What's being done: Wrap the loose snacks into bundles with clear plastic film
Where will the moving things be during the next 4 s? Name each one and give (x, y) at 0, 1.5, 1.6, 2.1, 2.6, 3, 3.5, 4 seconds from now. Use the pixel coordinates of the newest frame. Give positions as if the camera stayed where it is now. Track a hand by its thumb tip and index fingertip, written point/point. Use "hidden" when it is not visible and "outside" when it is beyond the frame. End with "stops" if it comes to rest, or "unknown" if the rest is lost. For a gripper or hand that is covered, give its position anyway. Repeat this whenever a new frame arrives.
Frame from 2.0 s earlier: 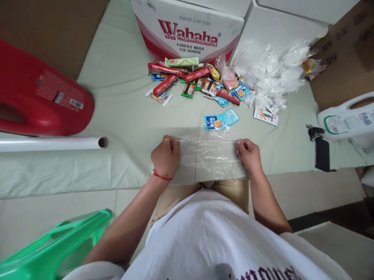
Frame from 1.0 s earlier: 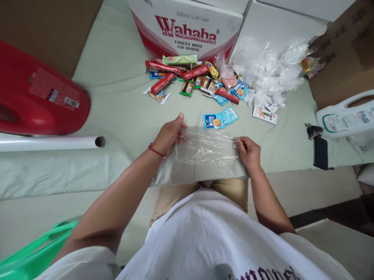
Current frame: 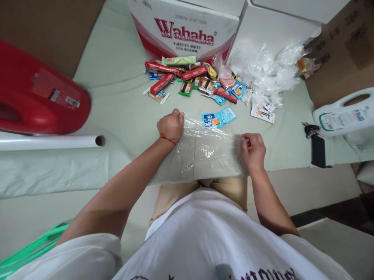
left hand: (181, 114)/(178, 117) (181, 114)/(178, 116) (182, 114)/(178, 116) (180, 116)/(174, 108) (198, 139)/(198, 135) (200, 138)/(198, 126) (199, 136)/(198, 125) (195, 134)/(192, 124)
right hand: (242, 140)/(240, 138) (201, 158)/(200, 150) (198, 165)/(198, 166) (187, 181)/(181, 178) (182, 183)/(178, 179) (230, 154)/(224, 145) (228, 135)/(226, 136) (234, 126)/(235, 131)

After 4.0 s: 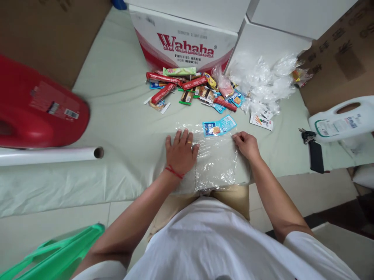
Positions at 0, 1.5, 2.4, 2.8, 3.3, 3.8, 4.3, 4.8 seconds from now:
clear plastic film sheet: (212, 160) (204, 158) (201, 161) (201, 162) (201, 161) (200, 161) (199, 160) (200, 163)
bunch of red sausage sticks: (178, 84) (178, 84) (180, 83) (166, 68) (158, 73) (160, 75) (163, 97) (217, 135)
left hand: (197, 144)/(194, 133) (191, 135)/(193, 126) (192, 135)/(192, 126) (192, 135)/(192, 127) (192, 135)/(193, 127) (192, 135)/(193, 126) (192, 134)/(193, 127) (187, 135)/(194, 126)
right hand: (235, 135)/(236, 139) (219, 95)/(221, 94) (196, 89)/(191, 84) (173, 74)/(176, 71) (167, 77)/(165, 72) (170, 82)/(168, 76) (173, 98)/(170, 94) (219, 145)/(220, 143)

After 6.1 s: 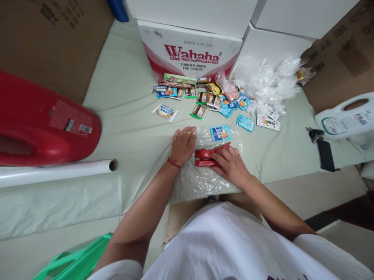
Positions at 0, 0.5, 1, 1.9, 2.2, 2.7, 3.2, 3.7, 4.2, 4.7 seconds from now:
left hand: (193, 132)/(197, 129) (194, 133)/(198, 129) (195, 133)/(198, 131) (195, 133)/(199, 132) (195, 134)/(197, 130) (190, 132)/(194, 130) (191, 133)/(182, 115) (191, 145)/(183, 120) (179, 166)/(195, 165) (190, 166)/(192, 172)
right hand: (212, 167)/(208, 155) (214, 166)/(212, 153) (222, 155)/(215, 147) (225, 149)/(221, 148) (224, 150)/(219, 148) (229, 139)/(224, 135) (226, 127)/(224, 128) (238, 145)/(238, 148) (237, 161)/(236, 165) (238, 181)/(234, 171)

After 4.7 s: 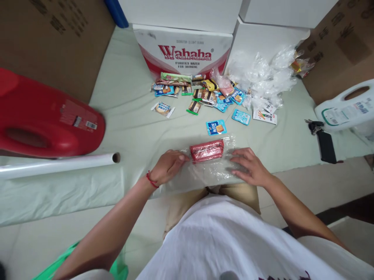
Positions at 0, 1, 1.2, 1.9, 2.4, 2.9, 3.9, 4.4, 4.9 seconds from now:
clear plastic film sheet: (209, 161) (205, 154) (204, 155) (204, 156) (205, 154) (213, 151) (205, 157) (203, 156) (201, 156)
bunch of red sausage sticks: (207, 151) (205, 150) (205, 150) (205, 151) (206, 153) (209, 153) (205, 157) (202, 156) (202, 157)
left hand: (185, 158)/(188, 164) (181, 170)/(192, 162) (185, 174)/(196, 162) (197, 169)/(199, 167) (182, 156)/(181, 169) (191, 161)/(207, 151) (193, 160)/(208, 151) (186, 159)/(182, 153) (190, 154)/(187, 158)
right hand: (232, 172)/(228, 162) (213, 137)/(212, 140) (213, 138)/(213, 141) (214, 138)/(214, 141) (214, 139)/(218, 142) (233, 129)/(232, 135) (211, 145)/(211, 148) (205, 163)/(205, 150) (207, 167)/(200, 154)

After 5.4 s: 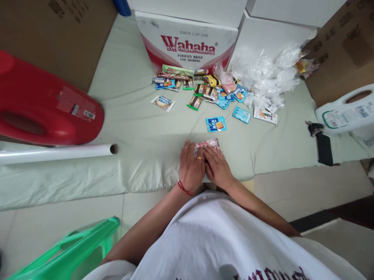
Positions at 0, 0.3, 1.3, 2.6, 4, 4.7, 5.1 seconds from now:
clear plastic film sheet: (206, 146) (211, 145) (211, 140) (222, 147) hidden (302, 57) (302, 57)
bunch of red sausage sticks: (206, 147) (209, 146) (210, 140) (222, 148) hidden (303, 58) (303, 58)
crumpled clear plastic film: hidden hidden hidden hidden (261, 105) (261, 105) (255, 97)
left hand: (202, 158)/(203, 148) (208, 159)/(209, 144) (203, 150)/(209, 136) (211, 142)/(206, 139) unknown
right hand: (207, 164)/(201, 150) (208, 168)/(205, 151) (233, 156)/(229, 152) (228, 156)/(227, 151) unknown

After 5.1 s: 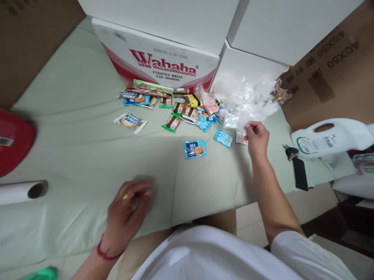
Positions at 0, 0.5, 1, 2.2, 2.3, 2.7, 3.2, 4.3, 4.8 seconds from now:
crumpled clear plastic film: (237, 121) (202, 155) (202, 151) (202, 156) (202, 156) (201, 158) (194, 164) (196, 157) (206, 163)
left hand: (151, 194)/(151, 189) (192, 154)/(185, 157) (188, 152)/(182, 147) (197, 161)/(191, 160) (189, 155)/(185, 157) (179, 151)/(174, 153) (176, 145)/(171, 147) (171, 147)/(171, 154) (177, 151)/(174, 153)
right hand: (244, 125)/(245, 126) (213, 156)/(215, 155) (212, 161)/(211, 162) (203, 163)/(206, 164) (208, 162)/(210, 163) (216, 162)/(215, 162) (200, 172)/(202, 166) (210, 164)/(201, 173) (216, 150)/(223, 153)

